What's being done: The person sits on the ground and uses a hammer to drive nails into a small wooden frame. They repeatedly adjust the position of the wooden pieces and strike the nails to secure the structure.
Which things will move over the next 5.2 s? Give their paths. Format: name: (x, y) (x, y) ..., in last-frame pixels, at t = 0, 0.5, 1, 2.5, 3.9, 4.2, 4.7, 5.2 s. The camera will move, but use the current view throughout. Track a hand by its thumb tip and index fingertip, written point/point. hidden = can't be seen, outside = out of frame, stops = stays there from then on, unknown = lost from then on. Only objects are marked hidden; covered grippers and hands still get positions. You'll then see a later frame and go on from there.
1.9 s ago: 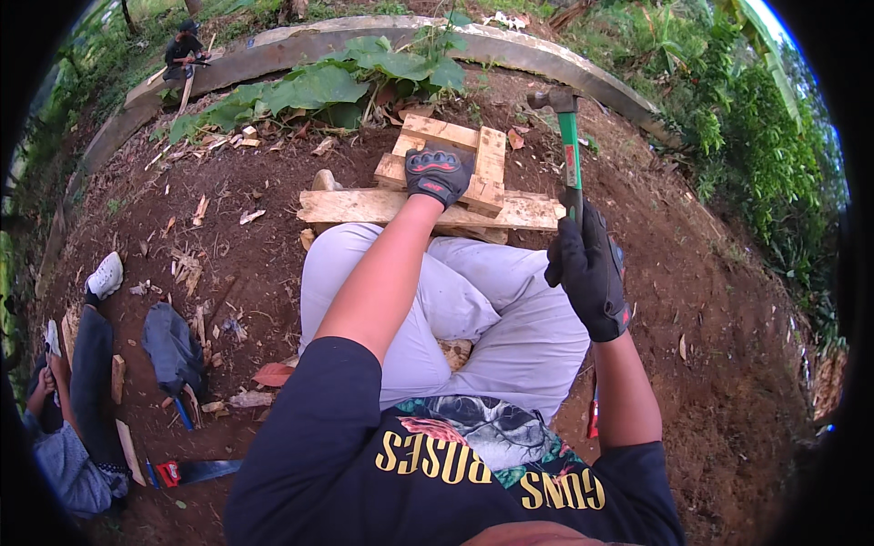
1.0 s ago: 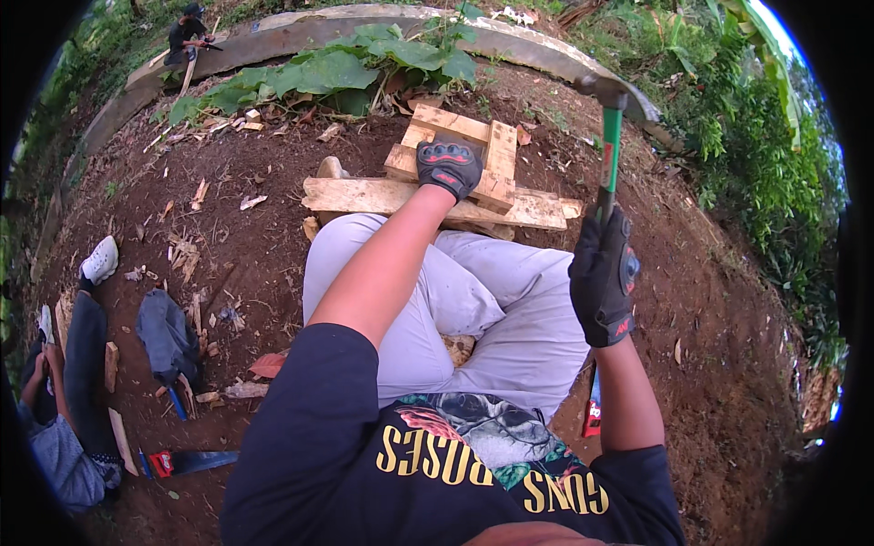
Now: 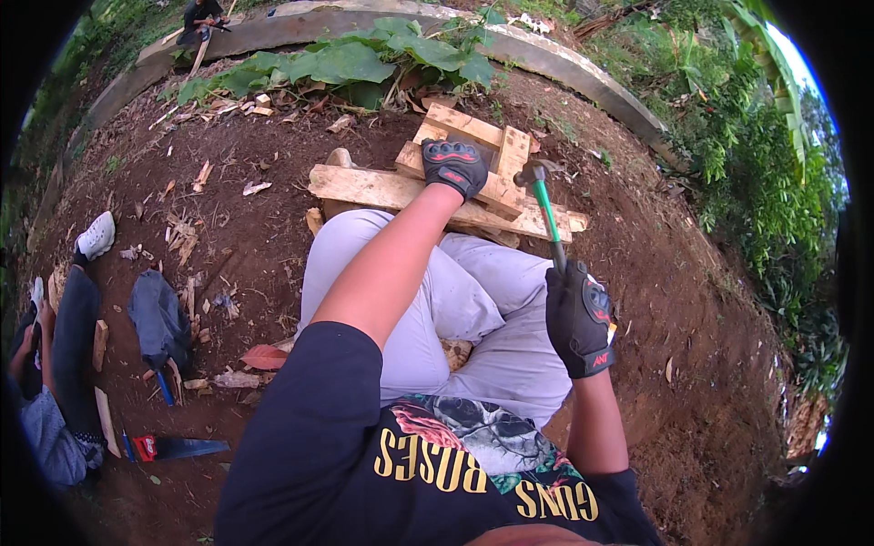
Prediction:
green-handled claw hammer: (549, 218) (594, 184) (658, 181) (574, 210) (562, 198) (592, 189) (637, 175) (615, 154)
right hand: (562, 269)/(567, 274) (579, 260)/(584, 259) (604, 253)/(602, 260) (562, 266)/(569, 274) (564, 254)/(571, 258) (584, 253)/(585, 265) (611, 234)/(606, 247) (581, 212)/(585, 228)

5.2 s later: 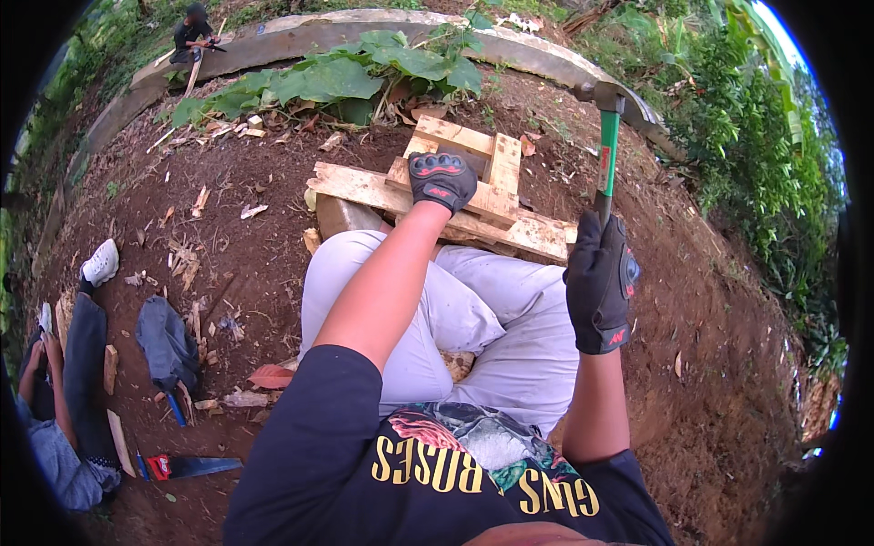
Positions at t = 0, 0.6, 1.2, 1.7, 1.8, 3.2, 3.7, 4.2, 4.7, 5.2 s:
green-handled claw hammer: (606, 161) (525, 242) (561, 238) (554, 235) (579, 244) hidden hidden hidden (550, 400) (550, 400)
long wide wooden plank: (442, 210) (442, 210) (442, 210) (442, 210) (442, 210) (442, 210) (422, 201) (421, 196) (566, 235) (591, 309)
narrow wooden slat with tapered end: (573, 233) (573, 233) (573, 233) (573, 233) (573, 233) (573, 233) (555, 222) (559, 226) (586, 271) (605, 309)
left hand: (464, 167)/(454, 175) (468, 166)/(457, 172) (467, 163)/(456, 170) (465, 165)/(448, 170) (464, 164)/(447, 166) (332, 215)/(323, 205) (354, 228)/(339, 221) (353, 226)/(340, 222) (361, 221)/(349, 215) (365, 224)/(351, 217)
right hand: (575, 224)/(580, 239) (542, 276)/(554, 284) (569, 279)/(573, 294) (557, 275)/(566, 286) (577, 286)/(582, 299) (609, 268)/(617, 264) (505, 247)/(504, 194) (515, 242)/(509, 198) (626, 309)/(633, 276) (599, 368)/(621, 357)

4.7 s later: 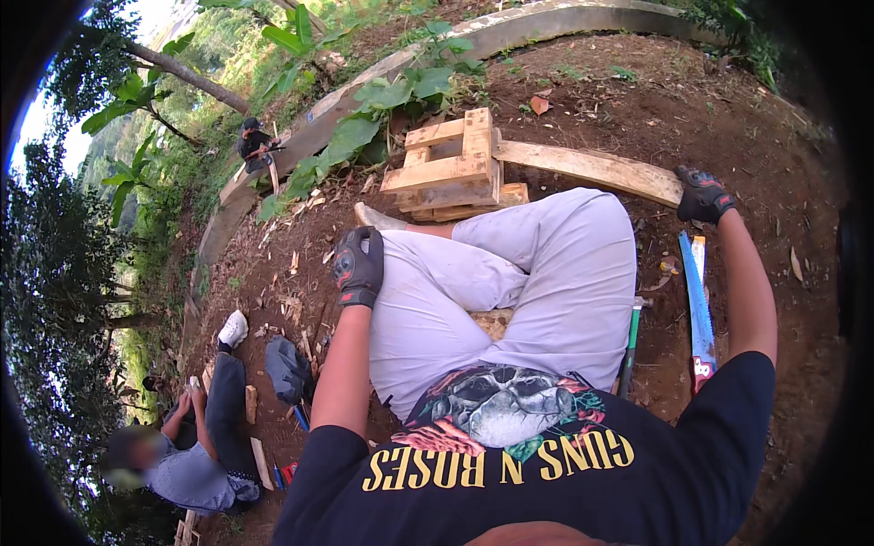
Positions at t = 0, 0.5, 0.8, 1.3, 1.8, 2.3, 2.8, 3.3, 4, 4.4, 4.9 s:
long wide wooden plank: (594, 167) (664, 232) (671, 243) stops
narrow wooden slat with tapered end: (628, 192) (674, 224) (682, 226) stops
yellowish wooden slat: (492, 201) (492, 201) (492, 201) (496, 197) (655, 211) (667, 270) stops
short wooden block: hidden hidden hidden (482, 210) (676, 224) (675, 289) stops
left hand: (373, 232)/(368, 233) (376, 234)/(369, 233) (376, 235)/(371, 236) (377, 236)/(373, 238) (373, 235)/(370, 237) (374, 232)/(365, 232) (432, 188)/(418, 146) (451, 177)/(418, 164) (485, 126)/(461, 143) (462, 143)/(452, 148) (441, 204)/(437, 175)
right hand: (685, 213)/(679, 172) (688, 294)/(713, 273) (559, 172)/(567, 150) (527, 211)/(525, 193) (680, 256)/(684, 247) (657, 310)/(686, 303) (657, 308)/(686, 296) (656, 315)/(685, 302) (657, 313)/(686, 302) stops

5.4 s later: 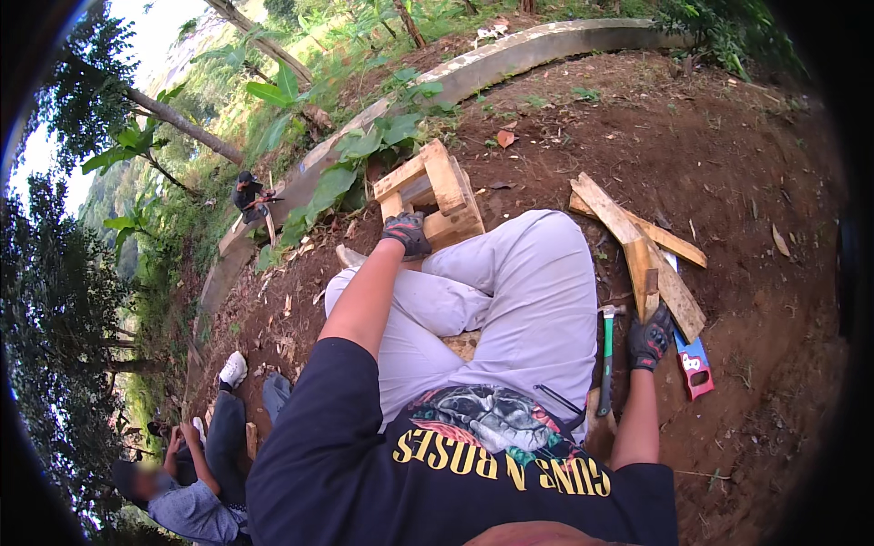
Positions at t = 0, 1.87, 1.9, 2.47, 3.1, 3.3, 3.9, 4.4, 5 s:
left hand: (426, 245)/(421, 220) (389, 247)/(379, 244) (390, 245)/(381, 242) (404, 237)/(402, 232) (311, 263)/(308, 264) (260, 339)/(261, 341) (267, 420)/(267, 428) (262, 428)/(262, 433) (260, 425)/(247, 425)
right hand: (637, 316)/(666, 300) (639, 301)/(669, 295) (639, 301)/(669, 296) (575, 253)/(603, 236) (432, 292)/(444, 262) (429, 297)/(441, 269) (456, 282)/(471, 260) (479, 272)/(496, 251) (510, 274)/(528, 255)

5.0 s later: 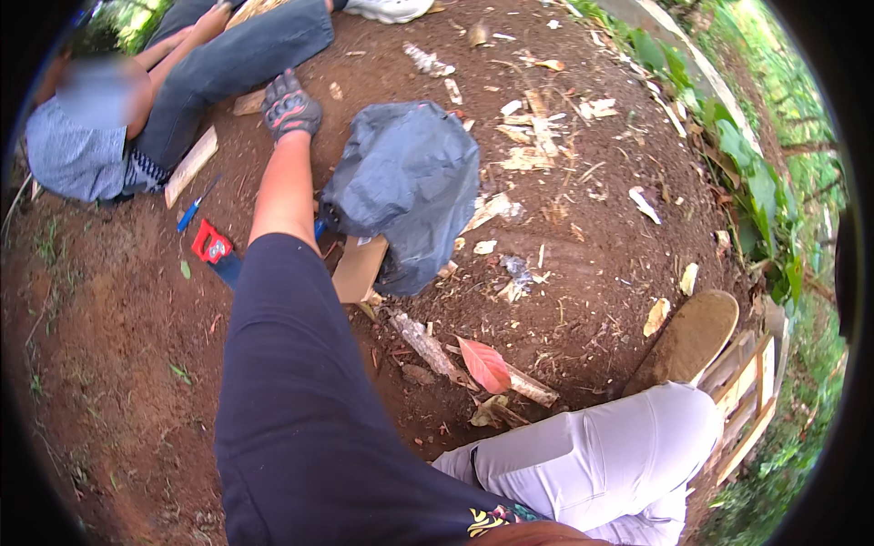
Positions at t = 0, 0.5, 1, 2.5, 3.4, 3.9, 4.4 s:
yellowish wooden slat: hidden hidden hidden (703, 436) (691, 441) (692, 446) (689, 457)
left hand: (301, 91)/(286, 68) (281, 95)/(277, 91) (294, 111)/(285, 107) (721, 390)/(748, 359) (721, 390)/(738, 365) (701, 413)/(743, 377) (685, 416)/(710, 396)
right hand: (644, 453)/(653, 452) (589, 525)/(595, 527) (548, 538)/(549, 542) (716, 446)/(707, 445) (677, 457)/(687, 439) (672, 475)/(684, 461) (670, 479)/(683, 465)

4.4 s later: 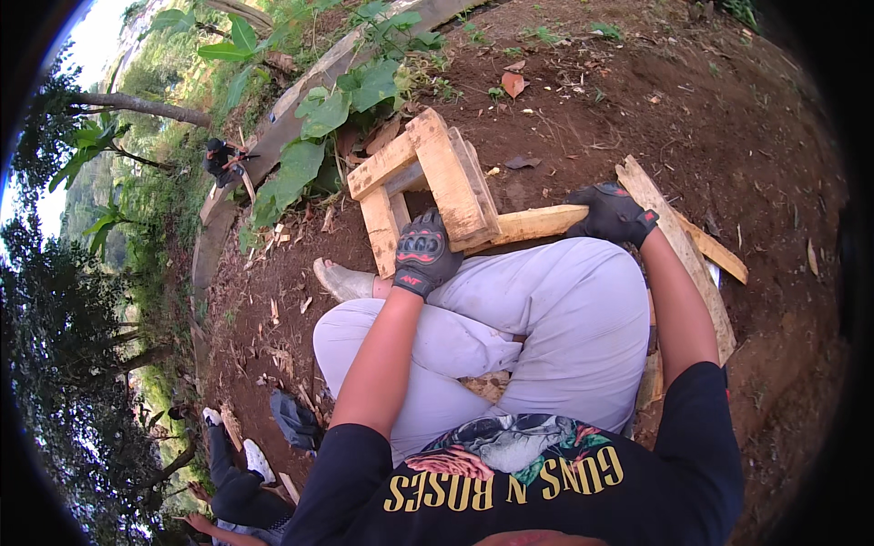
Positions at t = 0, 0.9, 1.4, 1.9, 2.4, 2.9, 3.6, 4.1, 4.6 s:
long wide wooden plank: (687, 253) (687, 253) (687, 253) (687, 253) (687, 253) (684, 253) (698, 184) (718, 225) (772, 233)
yellowish wooden slat: (519, 227) (522, 208) (514, 214) (504, 225) (509, 219) (498, 233) stops
left hand: (464, 247)/(447, 212) (461, 246)/(453, 218) (458, 250)/(455, 219) (477, 255)/(464, 215) (472, 251)/(461, 222) (471, 256)/(458, 218) (407, 282)/(365, 250) (411, 283)/(377, 253) (413, 281)/(381, 252)
right hand: (571, 234)/(571, 204) (581, 225)/(569, 196) (560, 221)/(545, 197) (541, 233)/(530, 207) (525, 235)/(514, 209) (665, 262)/(693, 229) (701, 250)/(724, 198) (728, 250)/(734, 214) (753, 232)/(766, 223)

